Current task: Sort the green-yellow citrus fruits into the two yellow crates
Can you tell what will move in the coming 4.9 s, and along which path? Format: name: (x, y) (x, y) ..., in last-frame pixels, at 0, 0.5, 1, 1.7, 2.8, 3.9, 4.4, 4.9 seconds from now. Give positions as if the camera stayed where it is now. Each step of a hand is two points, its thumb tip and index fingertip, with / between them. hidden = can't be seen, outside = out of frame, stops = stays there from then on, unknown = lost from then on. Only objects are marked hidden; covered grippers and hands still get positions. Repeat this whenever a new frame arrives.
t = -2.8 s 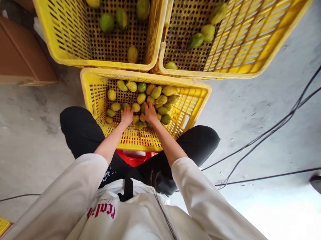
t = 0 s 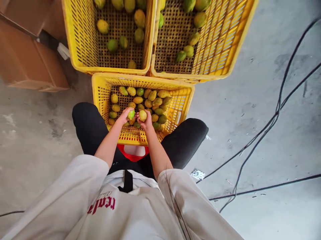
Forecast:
green citrus fruit: (131, 115) (121, 179) (109, 234) (115, 209) (117, 196) (117, 201) (118, 194) (114, 198)
yellow citrus fruit: (142, 115) (154, 124) (144, 143) (145, 139) (145, 133) (143, 135) (144, 131) (144, 136)
left hand: (134, 108)/(134, 109) (124, 116)/(135, 116) (124, 135)/(129, 135) (128, 131)/(131, 131) (127, 128)/(130, 124) (132, 132)/(131, 125) (126, 129)/(128, 123) (125, 128)/(126, 127)
right hand: (144, 109)/(140, 110) (157, 116)/(151, 116) (146, 141)/(145, 134) (146, 133)/(146, 130) (147, 131)/(146, 124) (143, 133)/(145, 124) (148, 131)/(147, 123) (147, 132)/(147, 127)

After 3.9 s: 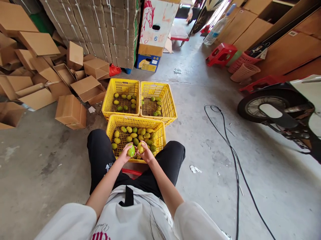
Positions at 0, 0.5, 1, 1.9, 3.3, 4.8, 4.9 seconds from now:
left hand: (134, 145)/(132, 143) (129, 143)/(130, 140) (129, 143)/(129, 142) (126, 143)/(128, 142) (133, 145)/(130, 142) stops
right hand: (141, 144)/(142, 142) (144, 142)/(143, 140) (144, 142)/(143, 141) (148, 142)/(145, 142) (145, 141)/(144, 142) (143, 143)/(144, 143) (142, 143)/(144, 143)

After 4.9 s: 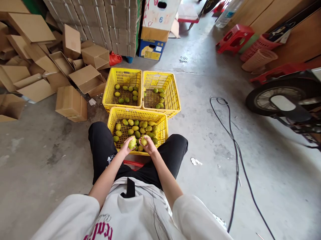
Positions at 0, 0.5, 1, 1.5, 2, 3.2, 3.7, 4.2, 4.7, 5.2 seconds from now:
right hand: (143, 136)/(146, 136) (146, 136)/(144, 136) (143, 136)/(145, 137) (147, 136)/(146, 135) (147, 135)/(146, 134) (150, 132)/(146, 133) unknown

